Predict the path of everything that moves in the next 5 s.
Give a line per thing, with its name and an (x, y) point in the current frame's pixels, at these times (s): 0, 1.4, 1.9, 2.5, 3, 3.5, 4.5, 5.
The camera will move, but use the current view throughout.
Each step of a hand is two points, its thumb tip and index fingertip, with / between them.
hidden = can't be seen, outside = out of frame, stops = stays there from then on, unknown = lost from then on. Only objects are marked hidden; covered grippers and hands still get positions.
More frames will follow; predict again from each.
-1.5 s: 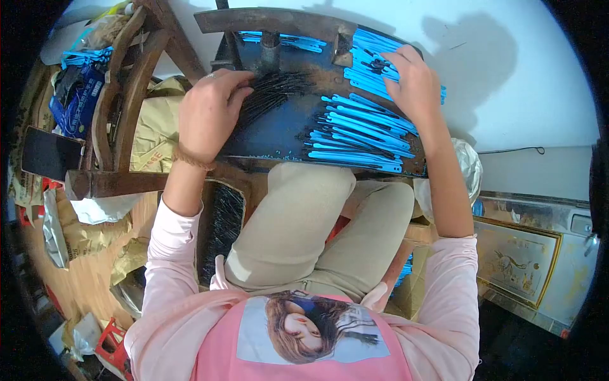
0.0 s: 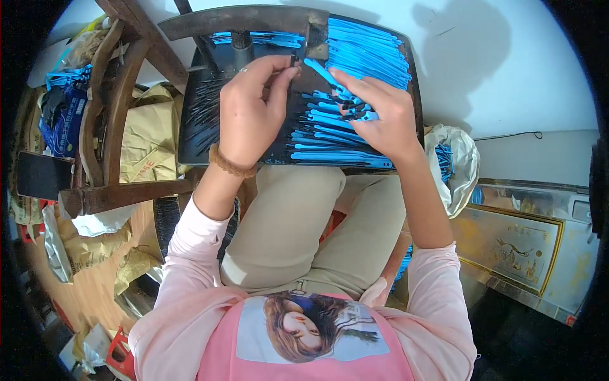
bundle of blue and black plastic strips: (354, 107) (356, 96) (355, 96) (344, 95) (336, 90) (338, 90) (356, 111) (400, 115)
blue plastic strip: (322, 71) (326, 68) (324, 67) (317, 65) (313, 63) (315, 64) (316, 65) (405, 64)
thin black plastic stick: (293, 61) (299, 57) (297, 56) (293, 54) (289, 55) (288, 57) (311, 70) (399, 62)
left hand: (290, 71)/(289, 64) (297, 68)/(298, 59) (294, 67)/(294, 59) (292, 66)/(290, 57) (290, 64)/(288, 57) (291, 64)/(290, 55) (315, 116)/(317, 99) (287, 135)/(283, 141)
right hand: (357, 112)/(332, 72) (363, 103)/(332, 63) (361, 102)/(330, 62) (346, 103)/(324, 62) (339, 96)/(318, 60) (339, 95)/(319, 60) (322, 105)/(330, 85) (356, 75)/(362, 87)

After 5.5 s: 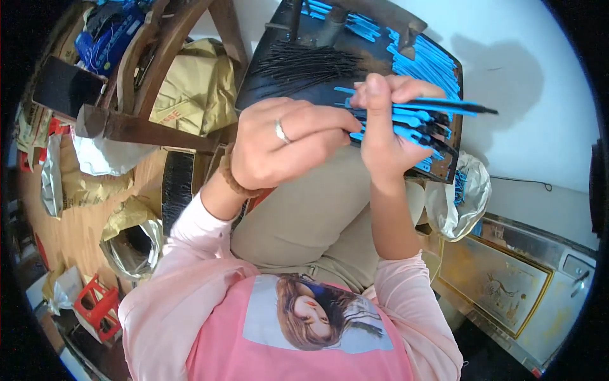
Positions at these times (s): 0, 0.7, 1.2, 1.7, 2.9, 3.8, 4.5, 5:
bundle of blue and black plastic strips: (411, 124) (386, 111) (476, 113) (418, 62) (436, 75) (410, 92) (404, 89) (413, 90)
blue plastic strip: (426, 102) (381, 94) hidden hidden hidden hidden hidden hidden
thin black plastic stick: (442, 106) (387, 89) hidden hidden hidden hidden hidden hidden
thin black plastic stick: hidden hidden hidden hidden (344, 57) (379, 49) stops
left hand: (328, 140)/(332, 135) (309, 121)/(307, 107) (301, 93)/(303, 85) (309, 89)/(315, 75) (336, 68)/(338, 54) (368, 59)/(373, 47) (367, 58)/(375, 43) (373, 56)/(379, 45)
right hand: (365, 79)/(397, 91) (324, 85)/(348, 89) (446, 90)/(459, 87) (404, 68)/(418, 55) (424, 80)/(428, 60) (406, 95)/(404, 62) (398, 92)/(399, 66) (409, 90)/(406, 61)

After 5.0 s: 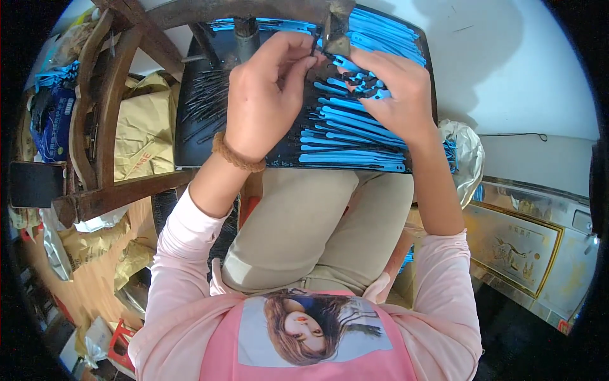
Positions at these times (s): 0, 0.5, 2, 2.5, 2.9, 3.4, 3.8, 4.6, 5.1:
bundle of blue and black plastic strips: (366, 85) (356, 96) (451, 114) (415, 86) (413, 89) (414, 90) (424, 90) (430, 192) (419, 229)
blue plastic strip: (344, 63) (324, 65) hidden hidden hidden hidden hidden hidden hidden
thin black plastic stick: (316, 44) (302, 61) hidden hidden hidden hidden hidden hidden hidden
blue plastic strip: hidden hidden hidden hidden hidden hidden hidden (352, 186) (407, 201)
thin black plastic stick: hidden hidden hidden hidden hidden hidden hidden (267, 168) (313, 185)
left hand: (307, 59)/(309, 44) (297, 75)/(295, 59) (252, 127)/(256, 108) (255, 119)/(261, 107) (258, 104)/(267, 88) (255, 112)/(260, 105) (252, 98)/(257, 90) (302, 177)/(290, 172) (342, 197)/(333, 205)
right hand: (362, 85)/(349, 52) (358, 95)/(334, 62) (374, 79)/(401, 73) (404, 97)/(415, 84) (402, 100)/(414, 80) (403, 102)/(413, 84) (410, 102)/(422, 76) (405, 198)/(412, 180) (411, 216)/(407, 183)

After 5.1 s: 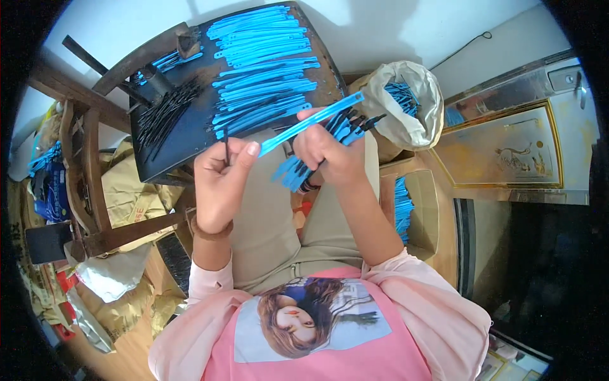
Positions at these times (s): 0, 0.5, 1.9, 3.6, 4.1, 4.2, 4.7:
bundle of blue and black plastic strips: (333, 140) (321, 118) (246, 66) (248, 66) (241, 66) (240, 68) (235, 61)
blue plastic strip: (309, 123) (297, 103) (217, 59) (221, 61) (214, 61) (214, 62) (210, 57)
thin black plastic stick: (226, 148) (178, 100) (195, 57) stops
left hand: (253, 147)/(253, 159) (183, 107)/(196, 105) (196, 68)/(201, 60) stops
right hand: (309, 129)/(296, 107) (299, 97)/(290, 92) (250, 75)/(223, 52) (255, 71)/(225, 54) (242, 76)/(219, 56) (245, 78)/(221, 56) (240, 73)/(224, 53)

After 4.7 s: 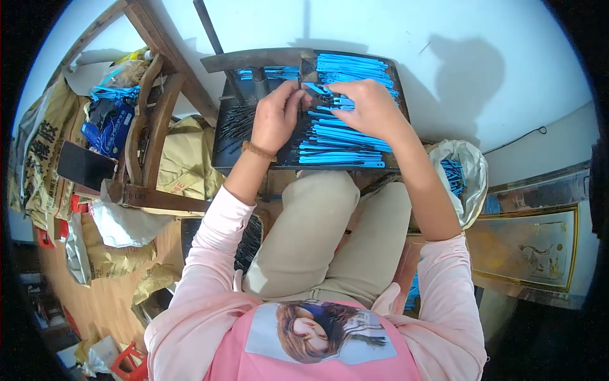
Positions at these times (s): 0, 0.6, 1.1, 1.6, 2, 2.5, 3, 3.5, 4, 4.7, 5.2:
bundle of blue and black plastic strips: (335, 101) (340, 104) (338, 110) (340, 117) (315, 113) (288, 125) (274, 125) (424, 115) (407, 127) (455, 124) (440, 125)
blue plastic strip: (315, 89) (319, 91) (311, 92) (305, 84) (307, 76) hidden hidden hidden hidden hidden hidden
blue plastic strip: hidden hidden hidden hidden hidden hidden hidden hidden hidden (410, 118) (408, 137)
left hand: (301, 92)/(304, 91) (302, 93)/(304, 89) (299, 96)/(302, 92) (308, 137)/(314, 126) (259, 136)/(265, 122) (251, 141)/(252, 132) (257, 145)/(256, 135) (264, 137)/(267, 131) (264, 138)/(268, 132) (268, 137)/(271, 132) (245, 115)/(245, 104)
right hand: (335, 113)/(328, 90) (340, 115)/(329, 90) (336, 119)/(324, 94) (310, 115)/(312, 93) (276, 103)/(285, 90) (250, 120)/(266, 107) (245, 126)/(263, 119) (401, 108)/(407, 105) (400, 135)/(407, 125) (431, 122)/(434, 115) (415, 117)/(417, 111)

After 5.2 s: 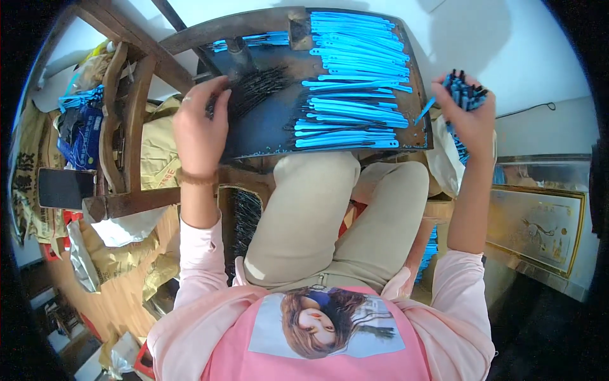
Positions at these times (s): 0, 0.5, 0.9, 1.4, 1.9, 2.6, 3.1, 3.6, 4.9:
bundle of blue and black plastic strips: (464, 100) (412, 100) (376, 96) (372, 90) (354, 91) (340, 78) (336, 77) (332, 79) (447, 102)
blue plastic strip: (425, 110) hidden hidden hidden (327, 61) (317, 55) (316, 56) (313, 58) hidden
thin black plastic stick: hidden hidden hidden (264, 64) (287, 55) (294, 48) (293, 49) (289, 52) hidden
left hand: (225, 93)/(223, 80) (228, 89)/(229, 76) (218, 79)/(222, 67) (264, 76)/(264, 63) (285, 66)/(285, 57) (290, 61)/(292, 53) (290, 62)/(291, 53) (287, 62)/(288, 54) (265, 105)/(261, 109)
right hand: (435, 88)/(436, 80) (396, 103)/(404, 89) (370, 105)/(376, 82) (374, 104)/(369, 78) (369, 92)/(333, 62) (354, 79)/(320, 51) (353, 79)/(319, 50) (346, 81)/(317, 56) (427, 80)/(438, 80)

